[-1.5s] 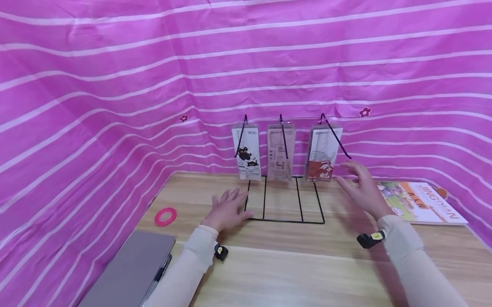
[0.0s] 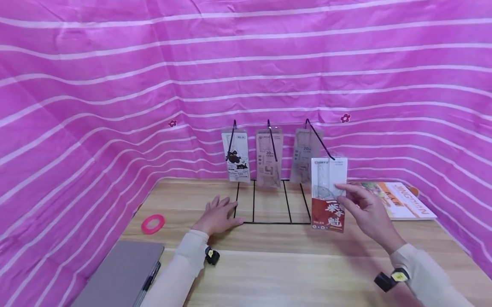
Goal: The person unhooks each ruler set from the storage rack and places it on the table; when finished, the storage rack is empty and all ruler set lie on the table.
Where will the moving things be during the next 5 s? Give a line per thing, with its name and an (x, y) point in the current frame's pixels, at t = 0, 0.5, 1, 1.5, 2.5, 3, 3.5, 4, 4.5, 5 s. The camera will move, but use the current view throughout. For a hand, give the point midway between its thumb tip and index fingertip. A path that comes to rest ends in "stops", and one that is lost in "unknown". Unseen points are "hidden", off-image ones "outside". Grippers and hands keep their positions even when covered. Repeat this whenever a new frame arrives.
red and white ruler set: (328, 194) (350, 218) (332, 209) (328, 205) (316, 201) stops
grey 20 cm ruler set: (305, 152) (305, 152) (305, 152) (305, 152) (304, 154) (302, 160) (322, 185) (341, 220) (357, 268) (356, 272)
right hand: (338, 193) (360, 210) (335, 200) (334, 198) (308, 163) (310, 165) (334, 188) (362, 223) (366, 266) (366, 274)

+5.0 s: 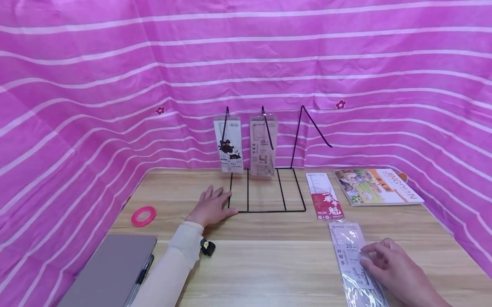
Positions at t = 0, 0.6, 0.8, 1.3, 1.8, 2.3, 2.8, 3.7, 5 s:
grey 20 cm ruler set: (356, 263) (330, 264) stops
pink 20 cm ruler set: (263, 146) (263, 146) (263, 146) (263, 146) (264, 152) (275, 175) (292, 204) (308, 259) (304, 260)
right hand: (358, 260) (331, 215) (309, 198) (271, 166) (266, 161) (283, 177) (303, 208) (312, 255) (273, 158)

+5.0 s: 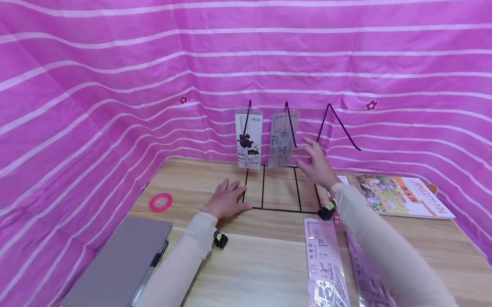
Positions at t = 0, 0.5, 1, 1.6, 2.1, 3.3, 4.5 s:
grey 20 cm ruler set: (282, 139) (279, 140) (283, 146) (299, 179) (310, 212) (289, 260) (289, 258)
right hand: (293, 157) (286, 145) (288, 144) (306, 174) (318, 205) (297, 233) (311, 203)

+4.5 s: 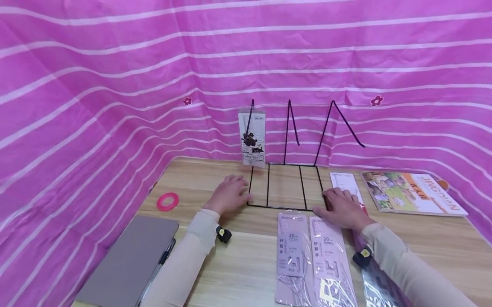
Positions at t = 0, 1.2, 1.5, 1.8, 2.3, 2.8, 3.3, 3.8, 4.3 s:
white ruler set with black cats: (252, 139) (257, 145) (255, 157) (252, 171) (246, 201) (254, 243) (257, 253) stops
grey 20 cm ruler set: hidden hidden (264, 126) (264, 126) (264, 126) (264, 126) (264, 126) (264, 126) (264, 138)
left hand: (248, 189) (250, 146) (246, 157) (242, 169) (235, 198) (250, 231) (250, 239) (248, 181) (250, 147)

